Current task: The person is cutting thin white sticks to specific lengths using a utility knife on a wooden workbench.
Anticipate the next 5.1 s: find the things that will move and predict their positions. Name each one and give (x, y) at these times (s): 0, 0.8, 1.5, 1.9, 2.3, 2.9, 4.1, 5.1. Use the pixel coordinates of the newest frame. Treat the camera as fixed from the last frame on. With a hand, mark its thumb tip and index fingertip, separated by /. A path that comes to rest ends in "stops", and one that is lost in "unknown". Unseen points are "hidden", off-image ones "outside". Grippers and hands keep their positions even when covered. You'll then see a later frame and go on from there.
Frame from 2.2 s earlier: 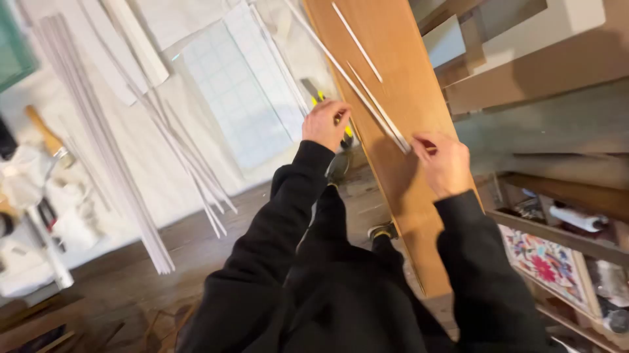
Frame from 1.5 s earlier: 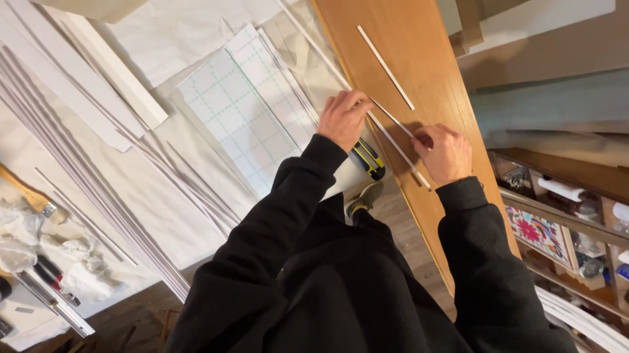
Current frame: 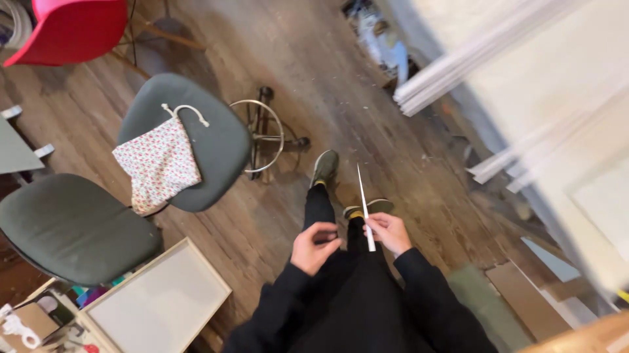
medium thin white stick: (571, 134) (571, 134) (571, 134) (571, 134) (571, 134) (556, 122) outside outside
left hand: (339, 242)/(335, 229) (334, 198)/(337, 189) (619, 321)/(627, 314) outside/(627, 286) (586, 118)/(581, 113) (549, 119)/(545, 118) outside outside
right hand: (369, 219)/(366, 218) (382, 224)/(384, 219) outside outside outside outside outside outside

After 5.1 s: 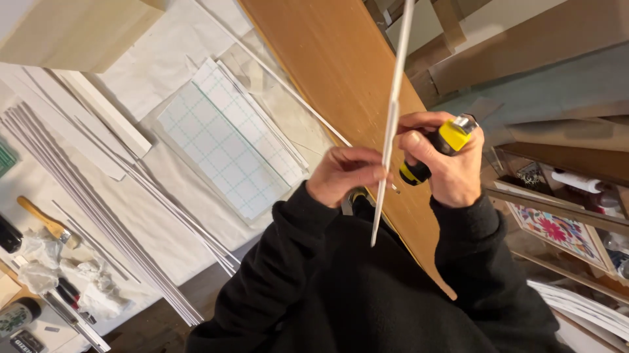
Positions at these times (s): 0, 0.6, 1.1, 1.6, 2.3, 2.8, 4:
yellow and black utility knife: (438, 148) (458, 152) (442, 154) (436, 167) (476, 191) (480, 199) (556, 218)
short straight white stick: (384, 173) (384, 192) (384, 150) (334, 176) (332, 192) (341, 190) (287, 165)
medium thin white stick: (394, 103) (420, 134) (412, 126) (387, 160) (374, 187) (380, 189) (312, 161)
left hand: (379, 172)/(388, 165) (377, 190)/(388, 182) (378, 163)/(379, 146) (371, 171)/(379, 152) (378, 205)/(397, 182) (389, 207)/(410, 184) (363, 174)/(368, 163)
right hand: (412, 134)/(409, 124) (418, 148)/(416, 141) (403, 143)/(403, 137) (409, 156)/(418, 147) (457, 178)/(465, 181) (468, 198)/(471, 190) (496, 180)/(550, 178)

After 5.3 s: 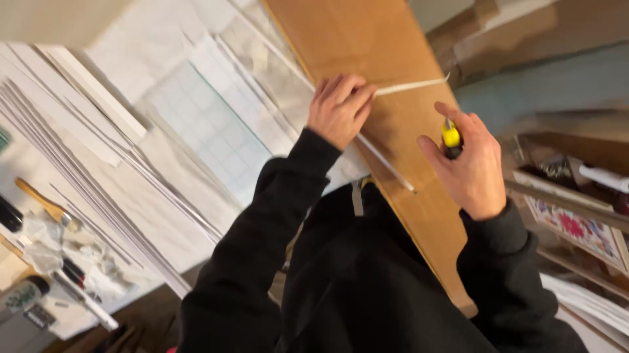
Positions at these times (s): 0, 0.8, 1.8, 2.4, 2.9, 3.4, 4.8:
yellow and black utility knife: (451, 137) (397, 77) (392, 81) (417, 125) (408, 123) (391, 116) (387, 114)
short straight white stick: (329, 97) (321, 95) (317, 93) (322, 93) stops
medium thin white stick: (344, 95) (337, 91) (331, 90) (342, 89) stops
left hand: (370, 100)/(372, 89) (361, 89)/(364, 79) (362, 93)/(373, 82) stops
right hand: (425, 141)/(439, 107) (384, 83)/(391, 61) (383, 84)/(388, 66) (401, 125)/(401, 121) (393, 131)/(423, 86) (389, 132)/(397, 92) (383, 135)/(389, 94)

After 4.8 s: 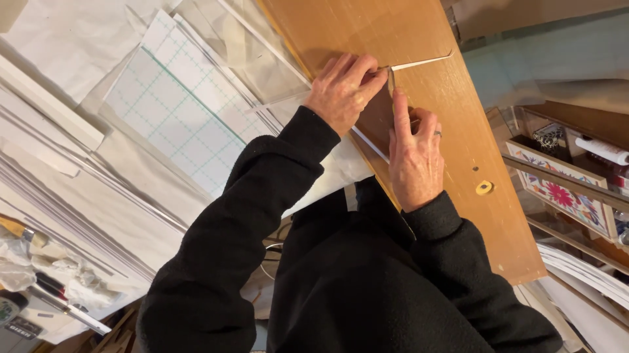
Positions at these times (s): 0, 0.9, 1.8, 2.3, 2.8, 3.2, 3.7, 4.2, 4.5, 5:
yellow and black utility knife: (397, 113) (397, 112) (394, 114) (394, 114) (393, 114) (394, 116) (419, 135) (416, 62) (401, 60) (453, 109)
short straight white stick: (319, 89) (319, 89) (319, 91) (319, 89) (317, 89) (319, 89) (319, 87) (322, 101) (325, 111) (329, 130)
medium thin white stick: (342, 81) (341, 82) (340, 83) (340, 82) (339, 83) (340, 83) (339, 80) (331, 79) (335, 78) (332, 122)
left hand: (365, 87)/(379, 72) (366, 86)/(381, 72) (366, 85)/(379, 71) (366, 82)/(378, 70) (367, 86)/(381, 70) (365, 87)/(381, 69) (368, 79)/(378, 69) (362, 76)/(371, 68) (358, 74)/(365, 68) (357, 119)/(369, 110)
right hand: (391, 136)/(401, 90) (392, 134)/(402, 90) (394, 130)/(399, 90) (391, 133)/(397, 90) (392, 135)/(398, 91) (391, 139)/(398, 96) (406, 146)/(435, 107) (392, 83)/(411, 57) (385, 78)/(404, 57) (419, 127)/(431, 116)

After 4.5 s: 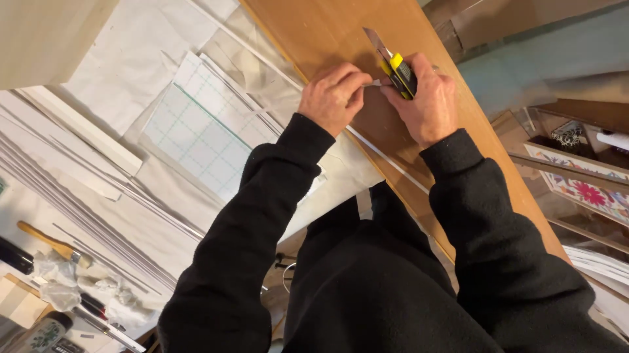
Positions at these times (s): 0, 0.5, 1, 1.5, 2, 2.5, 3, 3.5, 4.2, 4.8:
yellow and black utility knife: (397, 71) (446, 108) (448, 218) (377, 253) (303, 310) (287, 330) (291, 289) (296, 276) (333, 305) (417, 169)
short straight white stick: (331, 121) (335, 137) (309, 224) (293, 278) (208, 253) (213, 254) outside outside (261, 335) (256, 285)
medium thin white stick: (339, 93) (338, 130) (311, 213) (294, 268) (210, 249) (213, 248) (200, 269) stops
small pointed white stick offcut: hidden (411, 122) (410, 230) (356, 264) (297, 318) (284, 338) hidden hidden hidden hidden
left hand: (359, 87)/(365, 81) (359, 125)/(368, 116) (366, 248)/(366, 238) (273, 254)/(264, 243) (188, 247)/(182, 243) (174, 246)/(168, 242) outside outside (244, 319)/(238, 306) (262, 279)/(254, 270)
right hand: (384, 88)/(399, 68) (417, 128)/(427, 117) (412, 231)/(419, 212) (356, 266)/(359, 258) (296, 320)/(298, 312) (282, 339)/(285, 332) (300, 295)/(293, 285) (302, 280)/(292, 272) (324, 306)/(328, 299) (405, 182)/(425, 169)

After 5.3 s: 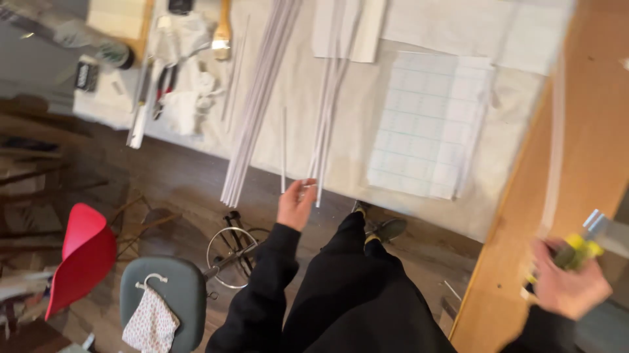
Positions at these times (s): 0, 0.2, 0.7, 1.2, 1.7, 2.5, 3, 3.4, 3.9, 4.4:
yellow and black utility knife: (570, 255) (575, 278) (317, 147) (359, 160) (390, 166) (592, 289) (568, 285) (575, 216) (587, 246) (590, 255)
short straight white stick: (303, 190) (306, 185) (278, 152) (254, 124) hidden hidden (518, 185) (513, 176) (513, 182) (516, 187)
long thin white stick: (555, 167) (582, 189) (324, 90) (327, 113) (333, 101) (506, 187) (566, 182) (554, 176) (540, 185) (547, 191)
left hand: (312, 188)/(313, 182) (321, 184)/(318, 177) (291, 113)/(292, 106) (261, 119)/(255, 115) (335, 110)/(329, 113) (487, 184)/(485, 182) (521, 208)/(534, 197) (522, 189)/(533, 183) (526, 198)/(545, 195) (527, 207)/(541, 204)
right hand: (536, 246)/(545, 253) (541, 253)/(549, 254) (289, 152)/(297, 147) (342, 161)/(348, 163) (369, 163)/(376, 165) (571, 269)/(576, 275) (546, 264)/(554, 270) (573, 220)/(586, 213) (582, 246)/(591, 240) (579, 246)/(593, 248)

